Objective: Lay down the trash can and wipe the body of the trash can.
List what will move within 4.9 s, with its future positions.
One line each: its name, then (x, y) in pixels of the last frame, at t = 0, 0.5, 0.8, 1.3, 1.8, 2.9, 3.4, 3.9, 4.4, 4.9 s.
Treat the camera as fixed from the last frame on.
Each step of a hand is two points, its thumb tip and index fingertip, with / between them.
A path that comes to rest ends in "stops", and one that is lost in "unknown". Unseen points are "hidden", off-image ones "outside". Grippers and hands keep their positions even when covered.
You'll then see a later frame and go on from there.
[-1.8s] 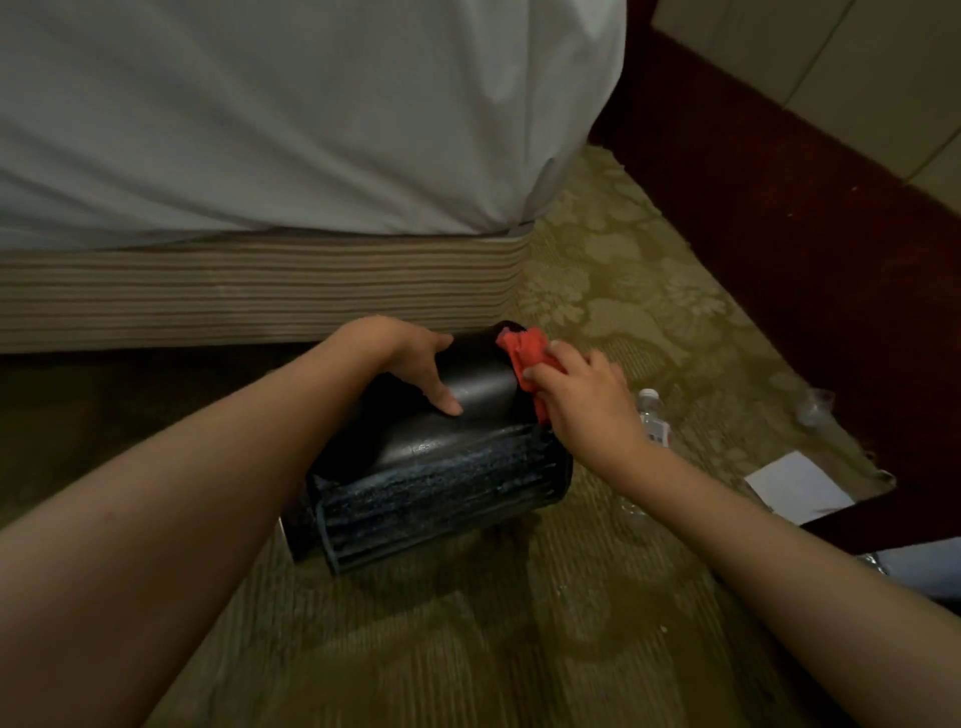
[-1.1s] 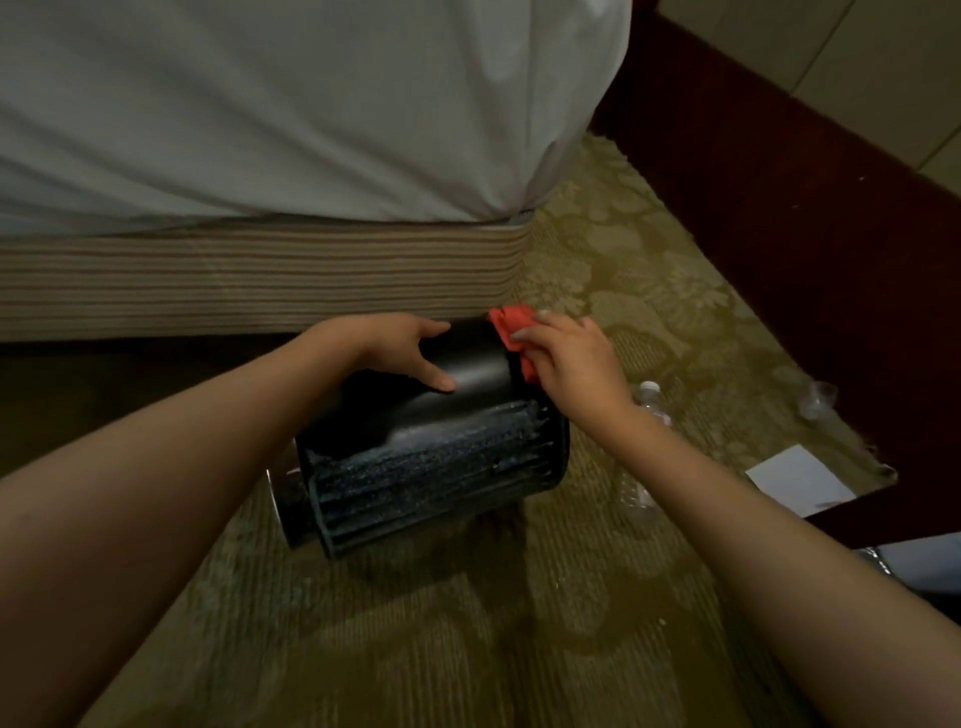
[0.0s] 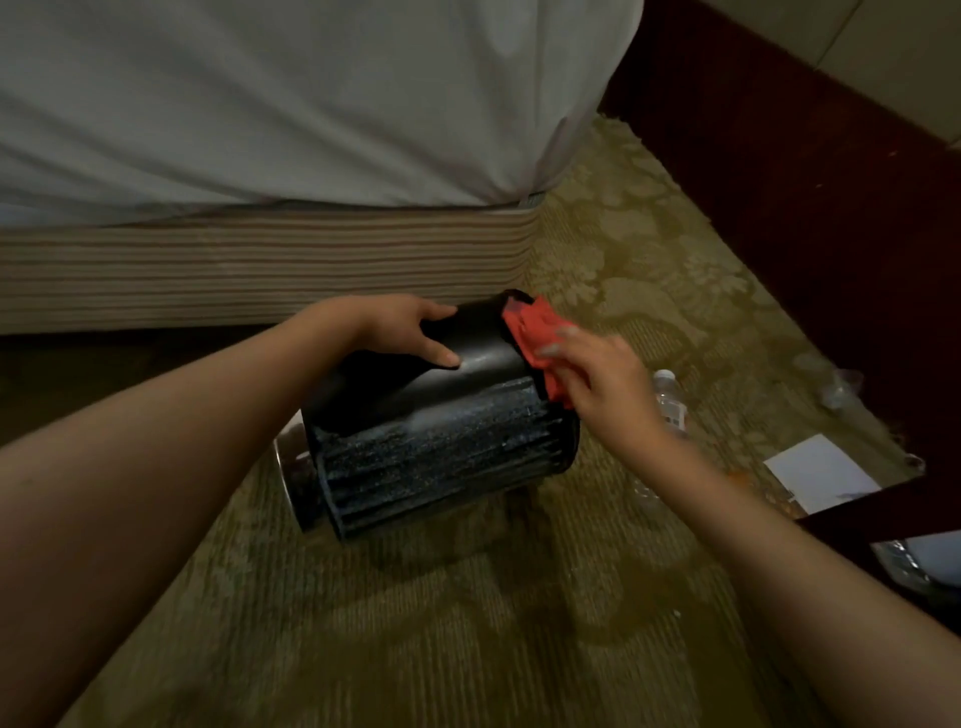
red cleaning cloth: (541, 339) (533, 327) (547, 360) (604, 336) (568, 352) (567, 375) (546, 334) (567, 368) (573, 429) (575, 445)
right hand: (560, 368)/(542, 355) (551, 342)/(531, 334) (570, 389)/(552, 376) (606, 321)/(589, 298) (552, 331)/(545, 312) (556, 348)/(558, 353) (534, 308)/(541, 306) (543, 321)/(558, 341) (571, 388)/(563, 401) (569, 405)/(567, 416)

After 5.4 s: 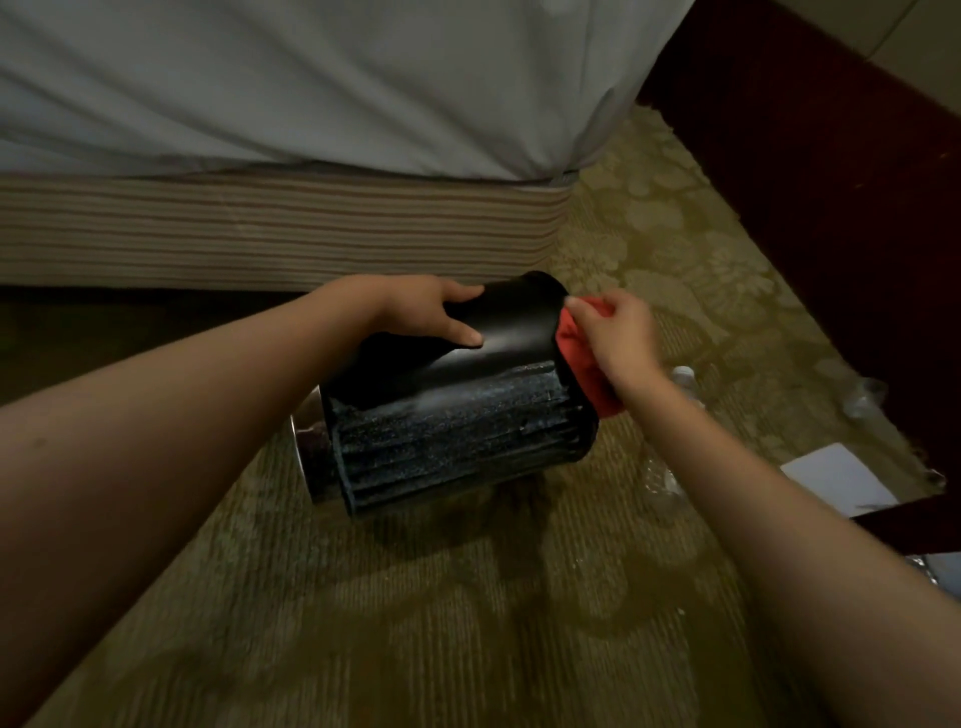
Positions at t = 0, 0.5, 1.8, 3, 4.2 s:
red cleaning cloth: (583, 353) (591, 440) (586, 388) (566, 347) (531, 294)
right hand: (567, 295)/(579, 321) (589, 399)/(587, 404) (573, 363)/(591, 347) (549, 314)/(602, 271) (509, 303)/(522, 276)

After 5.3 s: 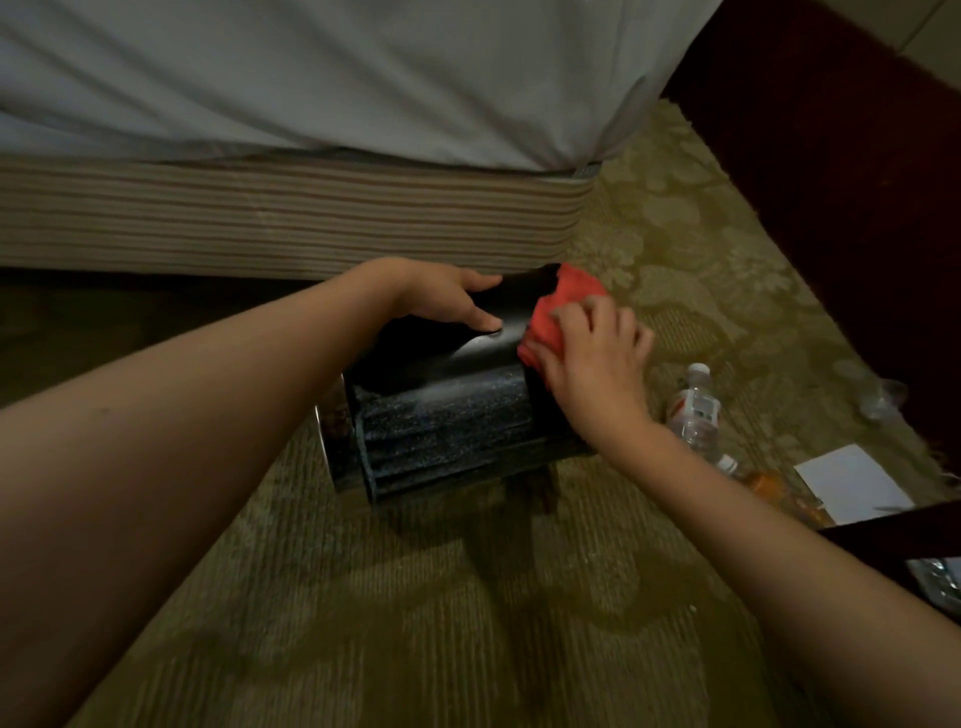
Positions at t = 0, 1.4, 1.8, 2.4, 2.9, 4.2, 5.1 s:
red cleaning cloth: (559, 312) (552, 338) (546, 375) (532, 358) (469, 330) (464, 374) (429, 314)
left hand: (501, 327)/(498, 275) (444, 344)/(456, 279) (442, 344)/(431, 277) (394, 357)/(396, 292) (388, 326)/(384, 299) (388, 322)/(384, 293) (377, 316)/(381, 308)
right hand: (534, 345)/(560, 318) (515, 372)/(512, 314) (509, 425)/(498, 368) (500, 401)/(486, 349) (430, 349)/(422, 301) (417, 423)/(409, 357) (374, 305)/(399, 263)

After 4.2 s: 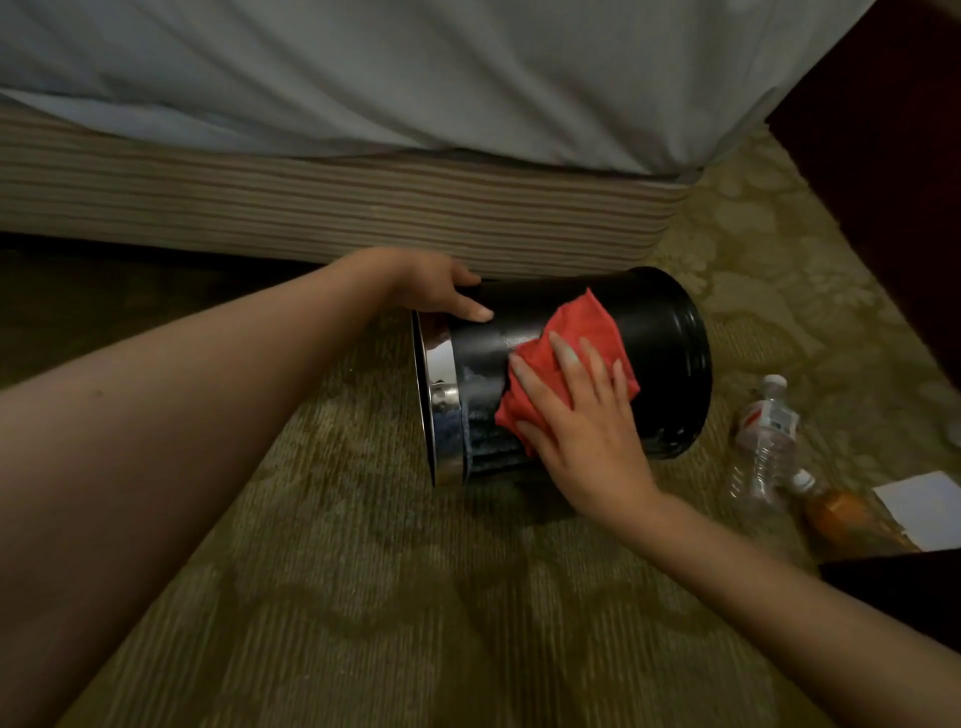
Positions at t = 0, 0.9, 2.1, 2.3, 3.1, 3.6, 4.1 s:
red cleaning cloth: (568, 368) (528, 309) (542, 305) (536, 359) (580, 337) (525, 348) (534, 327)
left hand: (491, 314)/(481, 286) (480, 308)/(479, 301) (484, 306)/(482, 297) (483, 308)/(474, 279) (481, 305)/(476, 280) stops
right hand: (519, 410)/(515, 348) (480, 297)/(501, 259) (503, 291)/(527, 266) (462, 397)/(495, 328) (551, 366)/(553, 306) (502, 384)/(503, 317) (479, 365)/(493, 304)

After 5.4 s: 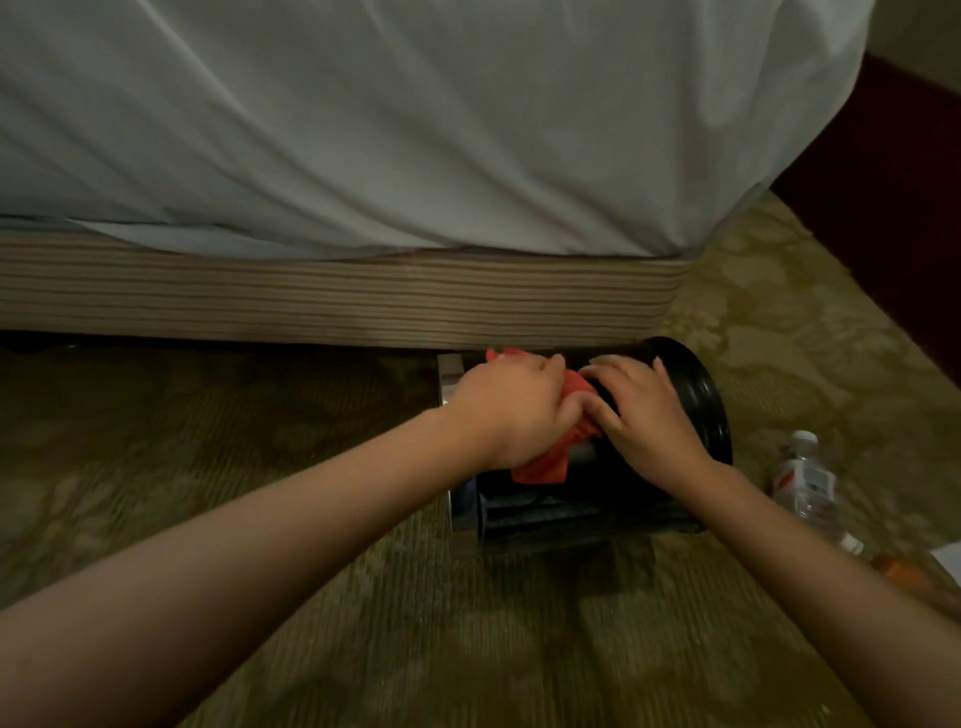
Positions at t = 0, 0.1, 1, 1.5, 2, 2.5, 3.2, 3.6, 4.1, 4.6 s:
red cleaning cloth: (553, 420) (552, 421) (515, 412) (484, 426) (453, 373) (479, 429) (480, 394) (487, 406) (478, 385) (480, 386)
left hand: (579, 387)/(557, 354) (589, 409)/(556, 364) (556, 441)/(547, 367) (492, 448)/(468, 376) (464, 349)/(455, 369) (477, 446)/(464, 391) (475, 386)/(479, 351) (481, 412)/(468, 358) (479, 374)/(476, 356) (487, 371)/(483, 353)
right hand: (568, 382)/(574, 373) (605, 349)/(585, 365) (582, 385)/(577, 358) (582, 391)/(571, 359) (579, 407)/(575, 370) (578, 396)/(573, 361) (584, 405)/(577, 370) (573, 389)/(570, 352) (583, 412)/(578, 371) (583, 416)/(578, 377)

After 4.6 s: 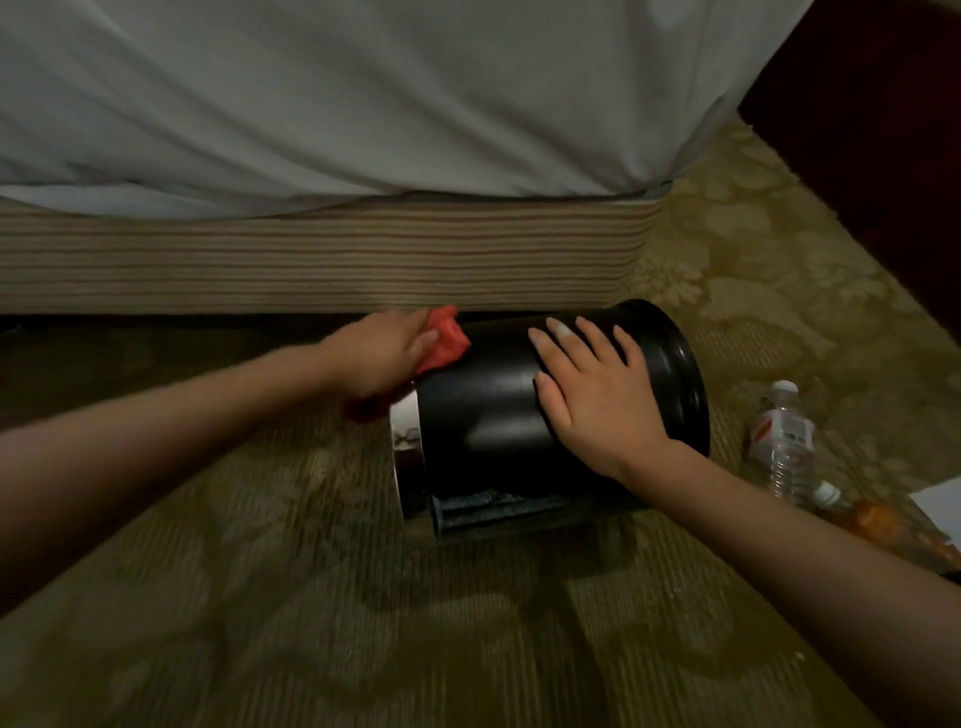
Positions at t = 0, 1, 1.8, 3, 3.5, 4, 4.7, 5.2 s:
red cleaning cloth: (435, 347) (453, 337) (468, 345) (494, 393) (463, 375) (431, 365) (455, 383) (445, 284)
left hand: (439, 330)/(438, 312) (452, 325)/(445, 294) (477, 336)/(484, 292) (481, 305)/(488, 312) (381, 283)/(383, 267) (272, 293)/(259, 289) (415, 373)/(387, 363) (436, 237)/(462, 209)
right hand: (540, 372)/(537, 332) (633, 290)/(632, 267) (662, 321)/(667, 304) (525, 381)/(528, 337) (519, 374)/(520, 327) (493, 427)/(492, 364) (475, 379)/(477, 346) (449, 301)/(443, 191)

